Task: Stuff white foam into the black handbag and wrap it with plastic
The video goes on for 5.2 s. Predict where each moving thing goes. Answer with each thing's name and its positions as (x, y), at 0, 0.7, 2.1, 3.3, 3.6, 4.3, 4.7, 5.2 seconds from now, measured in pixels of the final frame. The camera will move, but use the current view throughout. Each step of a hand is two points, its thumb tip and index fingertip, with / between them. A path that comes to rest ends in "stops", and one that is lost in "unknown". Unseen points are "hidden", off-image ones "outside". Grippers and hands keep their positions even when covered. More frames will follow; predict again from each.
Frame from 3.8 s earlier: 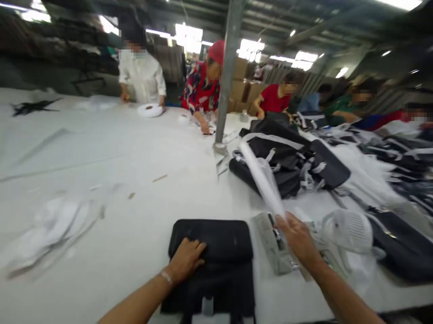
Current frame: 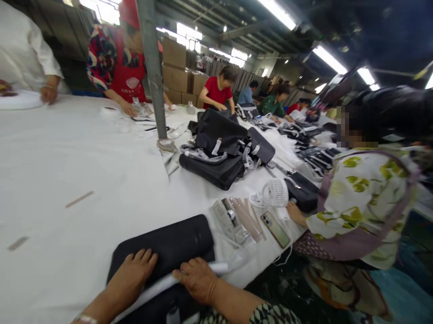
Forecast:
black handbag with wrapped handles: (164, 268) (111, 287) (150, 258) (107, 304) (89, 314) (83, 292) (86, 280) (99, 275)
long white foam strip: (169, 282) (171, 261) (219, 235) stops
left hand: (139, 277)/(158, 256) (139, 254)/(151, 247) (149, 269)/(157, 256) (157, 285)/(158, 257) (136, 292)/(142, 264) (108, 287)/(107, 285) (104, 283)/(107, 282) (133, 262)/(142, 229)
right hand: (184, 284)/(175, 275) (187, 254)/(177, 248) (228, 257)/(225, 255) (186, 255)/(182, 238) (175, 265)/(162, 254) (185, 254)/(161, 254) (178, 268)/(163, 258) (178, 266)/(163, 259)

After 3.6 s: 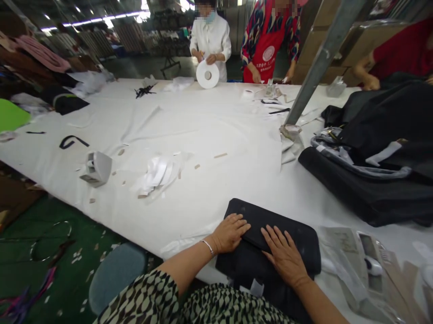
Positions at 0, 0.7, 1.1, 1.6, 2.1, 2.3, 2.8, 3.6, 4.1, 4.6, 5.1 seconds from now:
black handbag with wrapped handles: (267, 254) (266, 253) (267, 253) (264, 251) (268, 253) (266, 254) (264, 256) (268, 258) (282, 164) (263, 164) (253, 235)
long white foam strip: (329, 265) (329, 265) (329, 265) (329, 265) (329, 265) (329, 265) (329, 265) (344, 271) outside (395, 213) hidden
left hand: (240, 240)/(248, 226) (224, 220)/(223, 219) (223, 216)/(223, 217) (242, 219)/(252, 200) (253, 231)/(261, 212) (255, 229)/(260, 212) (255, 228)/(260, 214) (254, 227)/(258, 211) (231, 161)/(221, 142) (214, 154)/(213, 159) (224, 238)/(229, 235)
right hand: (268, 249)/(262, 231) (281, 249)/(264, 231) (270, 254)/(262, 235) (271, 253)/(262, 236) (306, 282)/(300, 269) (321, 303)/(319, 302) (303, 274)/(312, 291) (303, 263)/(297, 263) (319, 177)/(318, 173) unknown

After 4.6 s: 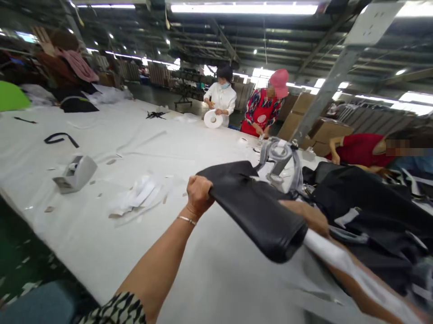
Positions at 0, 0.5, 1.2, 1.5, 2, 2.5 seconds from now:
black handbag with wrapped handles: (254, 205) (231, 287) (231, 293) (228, 286) (227, 280) (243, 295)
left hand: (213, 187)/(210, 190) (197, 287)/(204, 283) (226, 302)/(235, 270) (226, 301)/(236, 270) (225, 297)/(236, 270) (242, 319)/(247, 288)

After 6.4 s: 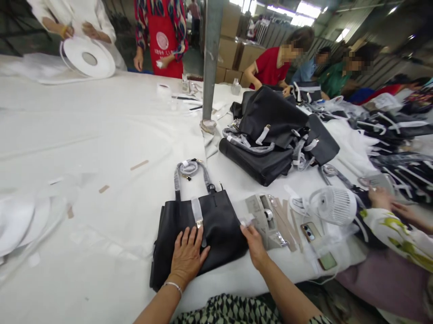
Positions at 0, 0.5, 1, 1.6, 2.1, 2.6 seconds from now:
black handbag with wrapped handles: (198, 236) (182, 235) (180, 233) (182, 232) (183, 227) (181, 230)
left hand: (206, 246)/(203, 228) (190, 241)/(184, 226) (189, 241)/(184, 225) (188, 247)/(181, 223) (171, 239)/(169, 221) (166, 231)/(149, 215)
right hand: (242, 225)/(242, 224) (221, 220)/(221, 219) (218, 218)/(221, 214) (208, 212)/(212, 202) (187, 230)/(180, 217) (186, 230)/(179, 215)

